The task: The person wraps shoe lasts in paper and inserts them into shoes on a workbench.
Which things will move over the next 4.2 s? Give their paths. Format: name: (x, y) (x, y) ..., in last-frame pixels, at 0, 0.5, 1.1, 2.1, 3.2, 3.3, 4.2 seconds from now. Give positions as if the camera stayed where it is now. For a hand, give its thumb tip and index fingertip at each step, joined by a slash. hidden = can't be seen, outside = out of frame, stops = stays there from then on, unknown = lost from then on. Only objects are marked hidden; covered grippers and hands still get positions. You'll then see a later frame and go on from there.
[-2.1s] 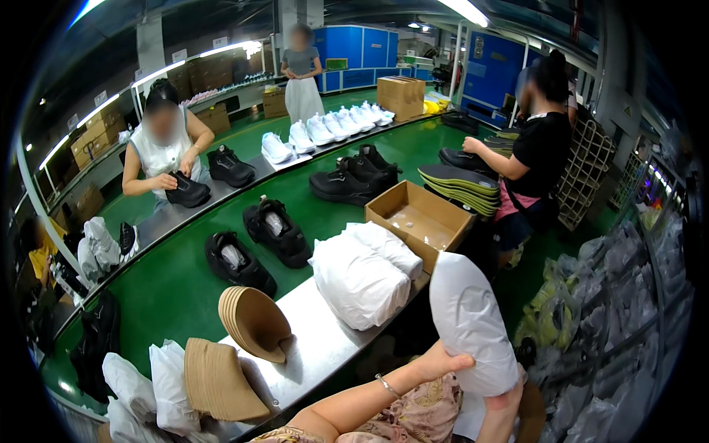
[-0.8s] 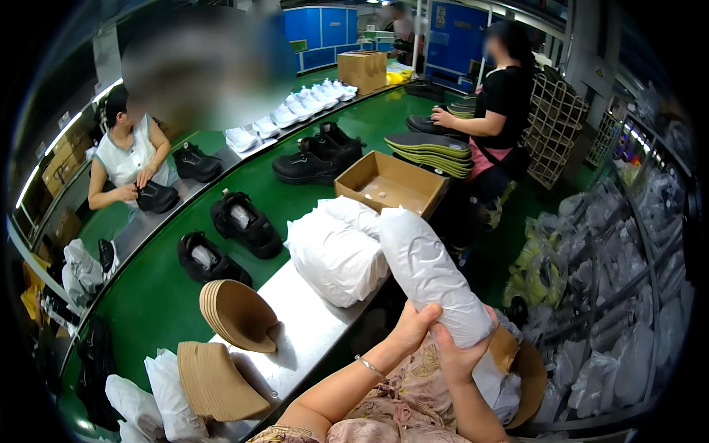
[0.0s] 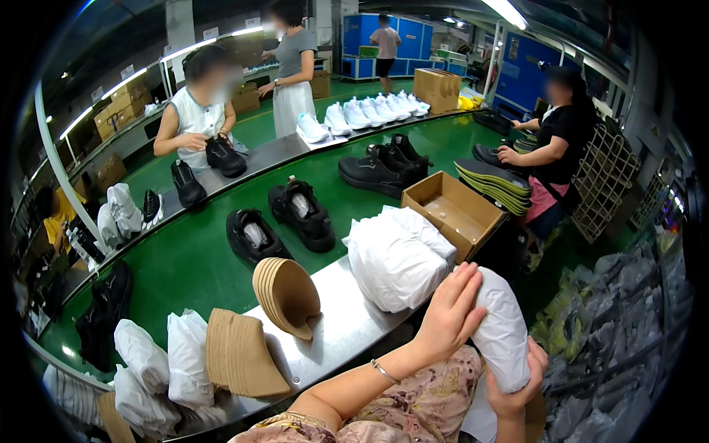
paper-wrapped shoe last: (498, 326) (481, 338) (508, 274) (404, 261) stops
brown cardboard shoe last: hidden hidden hidden hidden (324, 311) (324, 308) (476, 349)
stack of brown cardboard lasts: (286, 296) (286, 296) (286, 296) (286, 296) (313, 308) (314, 307) (290, 301)
left hand: (480, 307)/(480, 273) (453, 282)/(463, 287) (441, 287)/(436, 266) (398, 256)/(374, 235) (323, 273)/(318, 266) (325, 273)/(322, 269) (290, 249)/(272, 241)
right hand: (497, 369)/(532, 353) (475, 379)/(518, 358) (510, 315)/(546, 302) (433, 262)/(462, 237) (321, 307)/(328, 321) (323, 307)/(329, 319) (523, 311)/(510, 319)

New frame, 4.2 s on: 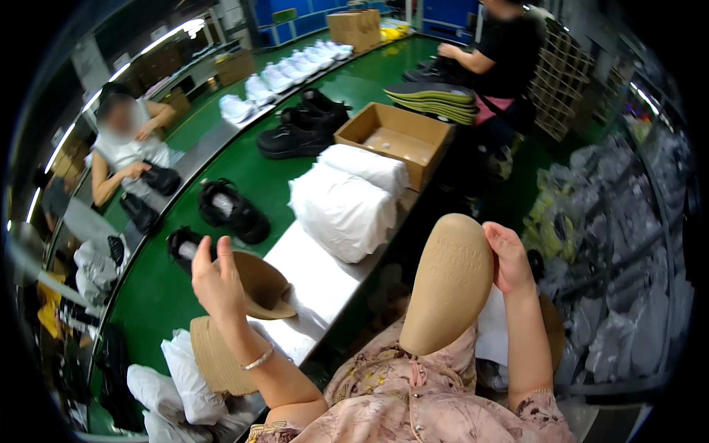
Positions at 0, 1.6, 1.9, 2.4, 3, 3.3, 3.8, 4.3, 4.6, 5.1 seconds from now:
brown cardboard shoe last: (450, 282) (443, 292) (446, 293) (425, 275) (457, 289) (483, 318) (441, 333) (459, 323) (445, 298) (430, 274)
white tissue paper sheet: hidden (482, 326) (497, 310) (468, 289) (473, 337) (480, 353) (456, 346) (472, 349) (473, 323) (449, 315)
left hand: (222, 239)/(208, 238) (422, 275)/(427, 283) (430, 280)/(431, 286) (431, 289)/(426, 288) (457, 315)/(460, 314) (471, 343)/(472, 343) (444, 342)/(443, 344) (444, 349)/(451, 342) (438, 321)/(446, 312) (421, 283)/(435, 280)
right hand: (491, 227)/(480, 239) (483, 308)/(483, 313) (504, 309)/(505, 312) (420, 350)/(423, 346) (477, 280)/(477, 265) (508, 297)/(492, 292) (431, 307)/(426, 296) (441, 295)/(430, 287) (496, 280)/(492, 274) (452, 286)/(460, 255)

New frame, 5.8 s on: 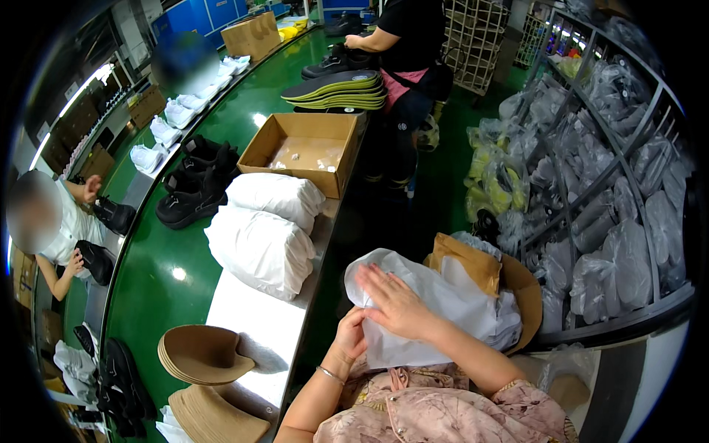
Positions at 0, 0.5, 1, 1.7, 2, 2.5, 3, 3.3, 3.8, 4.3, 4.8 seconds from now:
brown cardboard shoe last: (371, 299) (407, 306) (413, 280) (363, 252) (365, 255) (352, 229) (332, 214) (305, 231) (267, 195) (258, 197) (239, 186)
white tissue paper sheet: (399, 310) (416, 322) (417, 305) (369, 262) (369, 262) (357, 238) (335, 217) (309, 232) (267, 195) (258, 197) (239, 186)
left hand: (364, 311)/(374, 301) (394, 309)/(404, 301) (384, 297)/(388, 285) (372, 269)/(354, 251) (342, 264)/(363, 245) (326, 255)/(371, 232) (312, 229)/(347, 208) (271, 241)/(326, 202) (244, 226)/(294, 185) (216, 235)/(296, 179) (237, 225)/(282, 183)
right hand: (371, 308)/(360, 279) (396, 304)/(390, 263) (401, 278)/(416, 215) (376, 247)/(394, 189) (405, 236)/(394, 220) (403, 221)/(393, 217) (383, 289)/(381, 240) (379, 275)/(405, 259) (335, 252)/(334, 249) (317, 260)/(310, 188) (345, 201)/(320, 198)

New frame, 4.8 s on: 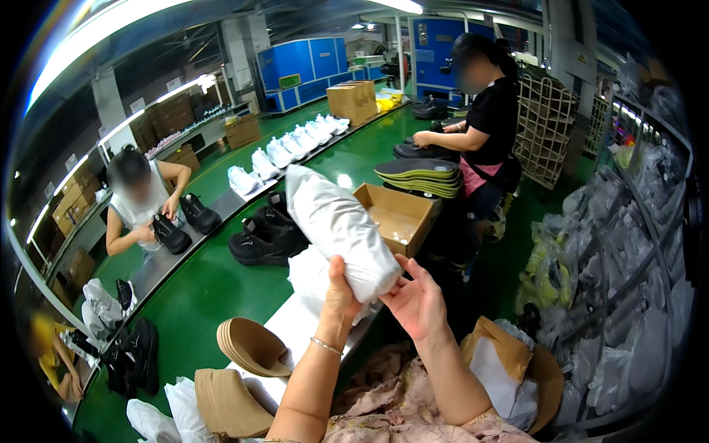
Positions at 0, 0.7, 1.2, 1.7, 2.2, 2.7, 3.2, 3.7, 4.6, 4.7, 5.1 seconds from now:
brown cardboard shoe last: (342, 233) (324, 219) (307, 208) (267, 194) (263, 186) (291, 205) (279, 224) (281, 228) (279, 231) stops
white tissue paper sheet: (342, 233) (324, 219) (307, 208) (267, 194) (263, 186) (291, 205) (279, 224) (281, 228) (279, 231) stops
black sneaker: (277, 216) (277, 216) (277, 216) (277, 216) (277, 216) (289, 234) stops
left hand: (336, 258)/(370, 241) (317, 232)/(340, 223) (282, 184)/(271, 190) (231, 160)/(240, 163) (228, 172)/(238, 173) (270, 210)/(256, 209) (268, 224)/(269, 222) (274, 221)/(271, 223) (272, 225)/(266, 228) (276, 226)/(265, 230) (279, 232)/(271, 225)
right hand: (414, 264)/(397, 258) (339, 264)/(373, 222) (346, 238)/(338, 210) (284, 213)/(302, 183) (271, 193)/(285, 172) (312, 209)/(314, 190) (291, 231)/(291, 215) (292, 240)/(292, 224) (290, 233)/(289, 224) (295, 216)/(292, 209) (346, 224)/(342, 219)

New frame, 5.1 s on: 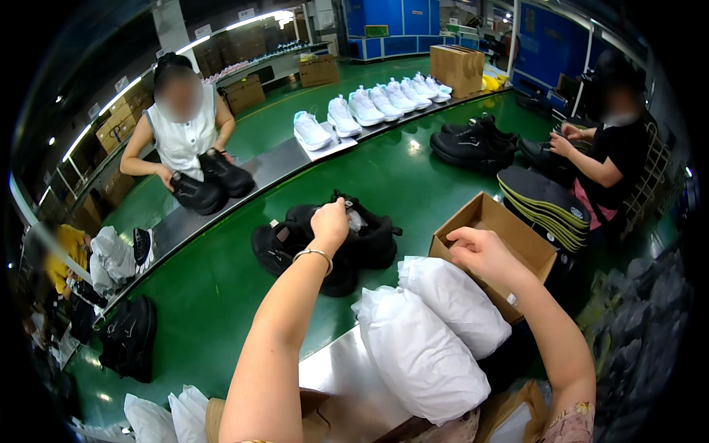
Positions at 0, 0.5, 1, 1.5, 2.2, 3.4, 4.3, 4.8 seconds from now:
paper-wrapped shoe last: (421, 350) (421, 350) (420, 340) (441, 339) (386, 317) (357, 247) (271, 261) (265, 267)
black sneaker: (364, 235) (309, 251) stops
black sneaker: (321, 269) (321, 269) (321, 269) (321, 269) (321, 269) (288, 265) (297, 279) (295, 285)
left hand: (349, 219)/(339, 205) (325, 182)/(302, 162) (248, 250)/(233, 219) (437, 327)/(403, 297) (339, 265)/(367, 260) (315, 261)/(308, 262) (270, 238)/(268, 237) (266, 244)/(268, 246)
right hand: (455, 254)/(449, 241) (473, 279)/(465, 265) (461, 365)/(490, 327) (460, 373)/(501, 345) (406, 373)/(435, 342) (377, 255)/(397, 210) (289, 258)/(279, 241) (288, 278)/(277, 254)

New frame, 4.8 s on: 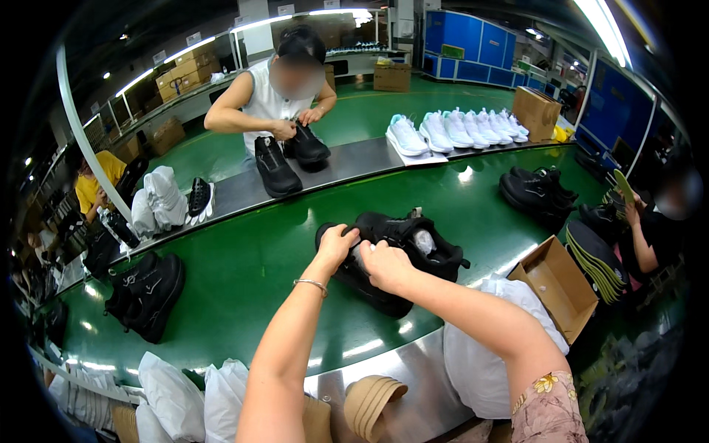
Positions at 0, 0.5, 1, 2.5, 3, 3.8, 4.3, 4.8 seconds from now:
paper-wrapped shoe last: (359, 254) (360, 251) (348, 249) (342, 265) stops
stack of brown cardboard lasts: (373, 405) (373, 405) (373, 405) (375, 401) (376, 388) (367, 384) stops
brown cardboard shoe last: hidden hidden hidden (383, 389) (386, 373) (495, 432) outside outside
black sneaker: (367, 279) (360, 278) (353, 271) (335, 267) stops
left hand: (358, 231)/(356, 234) (357, 234)/(353, 238) (342, 228)/(336, 229) (396, 338)/(394, 336) (393, 326)/(389, 330) (483, 367)/(472, 339) (497, 442)/outside (486, 429)/(485, 434)
right hand: (377, 270)/(373, 245) (370, 269)/(365, 249) (350, 260)/(349, 242) (392, 417)/(393, 401) (377, 377)/(382, 376) (547, 401)/(538, 403) (527, 433)/(520, 431) (504, 441)/outside

